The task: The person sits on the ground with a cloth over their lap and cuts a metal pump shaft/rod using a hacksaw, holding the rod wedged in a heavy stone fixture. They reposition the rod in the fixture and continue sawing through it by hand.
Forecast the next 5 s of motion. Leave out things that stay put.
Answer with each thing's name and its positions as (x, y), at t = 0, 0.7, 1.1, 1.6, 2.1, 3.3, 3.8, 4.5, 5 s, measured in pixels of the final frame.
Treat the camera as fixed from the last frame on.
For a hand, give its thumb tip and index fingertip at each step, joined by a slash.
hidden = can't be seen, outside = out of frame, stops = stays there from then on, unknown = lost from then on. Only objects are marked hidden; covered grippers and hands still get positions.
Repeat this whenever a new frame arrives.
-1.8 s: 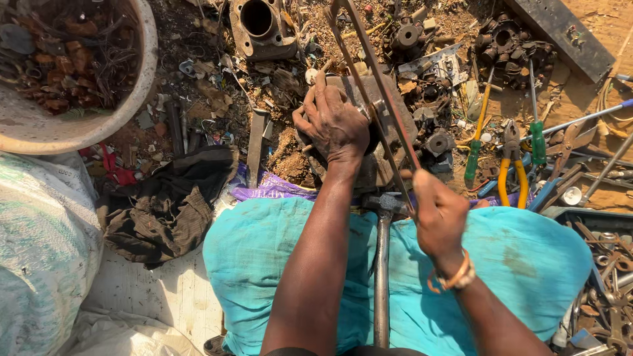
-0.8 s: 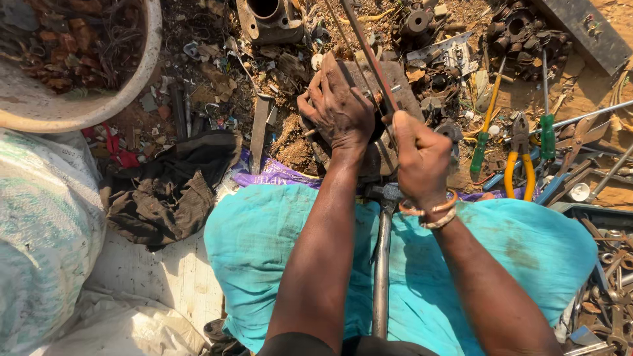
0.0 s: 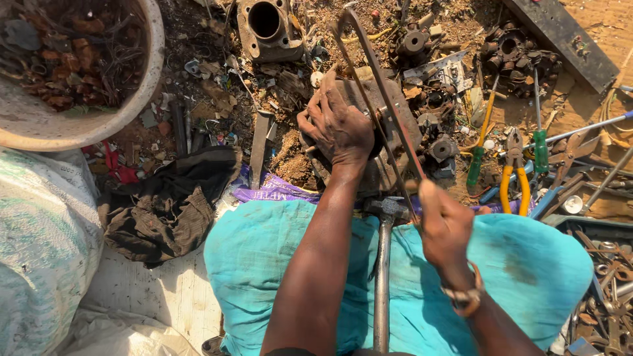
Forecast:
rusty hacksaw: (384, 104) (343, 65) (350, 134) (360, 122) (374, 99) (388, 145) (391, 136) (374, 58) (373, 86)
left hand: (345, 105)/(327, 69) (344, 106)/(325, 75) (336, 109)/(323, 86) (344, 99)/(325, 77) (342, 106)/(331, 78) (342, 100)/(330, 75) (347, 101)/(337, 77) (354, 99)/(334, 73) (342, 102)/(332, 73)
right hand: (420, 178)/(411, 196) (397, 176)/(388, 170) (385, 223)/(385, 207) (403, 197)/(383, 202) (414, 181)/(390, 196) (421, 216)/(405, 234) (422, 207)/(399, 212) (407, 159)/(385, 167) (409, 189)/(388, 192)

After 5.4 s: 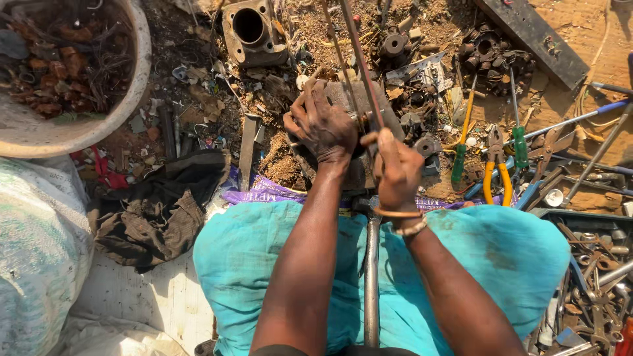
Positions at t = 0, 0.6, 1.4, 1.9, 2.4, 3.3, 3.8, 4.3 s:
rusty hacksaw: (354, 49) (377, 141) (350, 91) (373, 146) (367, 142) (385, 145) (378, 138) (379, 136)
metal rotor shaft: (356, 120) (357, 119) (353, 131) (351, 119) (353, 119) (346, 124) (340, 127) (338, 126)
left hand: (332, 106)/(318, 77) (330, 102)/(320, 82) (329, 108)/(317, 88) (319, 103)/(310, 81) (321, 102)/(311, 81) (316, 111)/(319, 107) (316, 109)/(317, 108) (313, 109)/(311, 104)
right hand: (396, 156)/(372, 168) (411, 210)/(387, 219) (383, 192)/(373, 208) (410, 212)/(388, 223) (396, 208)/(382, 223) (431, 238)/(419, 265) (427, 234)/(423, 269) (423, 231)/(415, 263)

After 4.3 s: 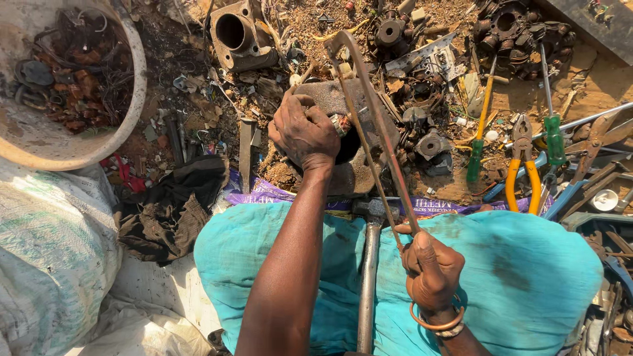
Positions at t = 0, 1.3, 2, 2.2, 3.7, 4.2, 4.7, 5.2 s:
rusty hacksaw: (379, 133) (372, 142) (380, 143) (383, 143) (365, 88) (359, 92) (356, 94) (354, 95)
metal rotor shaft: (338, 124) (345, 116) (349, 114) (349, 113) (350, 115) (336, 121) stops
dark brown rag: (168, 212) (168, 212) (168, 212) (168, 212) (168, 212) (168, 212) (168, 212) (159, 178)
left hand: (309, 108)/(309, 102) (316, 99)/(307, 83) (318, 97)/(309, 80) (319, 98)/(310, 80) (323, 96)/(310, 67) (268, 103)/(274, 76) (268, 116)/(237, 101) (177, 159)/(170, 152)
right hand: (425, 239)/(417, 272) (430, 239)/(418, 234) (437, 244)/(423, 257) (440, 246)/(429, 259) (429, 205)/(421, 228) (414, 188)/(399, 197) (411, 184)/(399, 193) (407, 185)/(396, 190)

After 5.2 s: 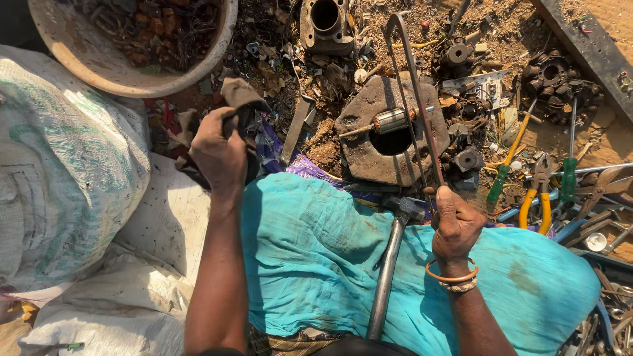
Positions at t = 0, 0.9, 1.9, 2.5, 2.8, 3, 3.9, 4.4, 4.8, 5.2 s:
rusty hacksaw: (415, 101) (407, 104) (406, 104) (412, 122) (422, 143) (411, 72) (414, 61) (420, 52) (414, 48) (419, 58)
metal rotor shaft: (391, 121) (391, 119) (393, 114) (399, 119) (403, 119) stops
dark brown rag: (220, 129) (311, 106) stops
left hand: (234, 117)/(232, 109) (374, 90)/(356, 81) (368, 84)/(363, 80) (372, 96)/(363, 80) (373, 97)/(364, 78) (374, 99)/(364, 78) (375, 98)/(368, 77) stops
right hand: (444, 189)/(429, 193) (432, 194)/(417, 194) (433, 189)/(422, 191) (441, 203)/(426, 202) (447, 214)/(427, 218) (447, 177)/(425, 184) (443, 178)/(429, 193) (446, 167)/(431, 188) (439, 164)/(417, 170) (444, 178)/(422, 182)

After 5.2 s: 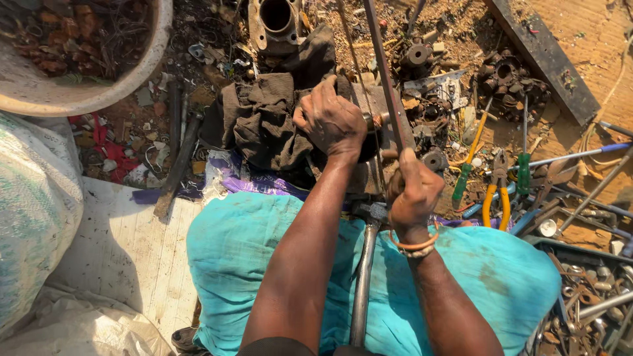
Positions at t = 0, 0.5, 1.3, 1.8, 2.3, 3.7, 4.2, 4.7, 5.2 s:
rusty hacksaw: (378, 59) (376, 53) (371, 58) (375, 105) (376, 115) (392, 144) (401, 152) (385, 91) (387, 70)
left hand: (337, 99)/(332, 78) (335, 99)/(328, 76) (354, 103)/(344, 81) (344, 102)/(335, 77) stops
right hand: (411, 183)/(390, 187) (402, 166)/(385, 179) (392, 161)/(376, 160) (403, 211)/(386, 208) (413, 205)/(393, 227) (418, 213)/(390, 219) (421, 222)/(393, 231) (417, 188)/(387, 198) (406, 185)/(383, 196)

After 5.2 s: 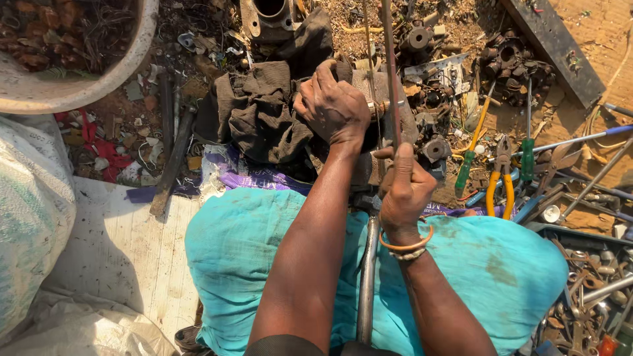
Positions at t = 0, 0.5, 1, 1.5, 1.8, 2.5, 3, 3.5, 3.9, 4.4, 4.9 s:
rusty hacksaw: (387, 55) (391, 39) (394, 67) (382, 43) (364, 40) (367, 44) (366, 67) (387, 105) (377, 79) (387, 105) (394, 139)
left hand: (341, 87)/(338, 67) (342, 88)/(337, 65) (346, 90)/(343, 70) (345, 95)/(336, 77) (334, 87)/(330, 78) (329, 92)/(329, 77) (337, 89)/(332, 76) stops
right hand: (409, 174)/(385, 186) (418, 146)/(386, 158) (410, 159)/(389, 178) (415, 148)/(390, 160) (412, 145)/(392, 160) (411, 151)/(386, 161) (414, 169)/(397, 186) (429, 194)/(403, 201) (415, 179)/(391, 187) (420, 196)/(395, 204) (422, 210)/(397, 225)

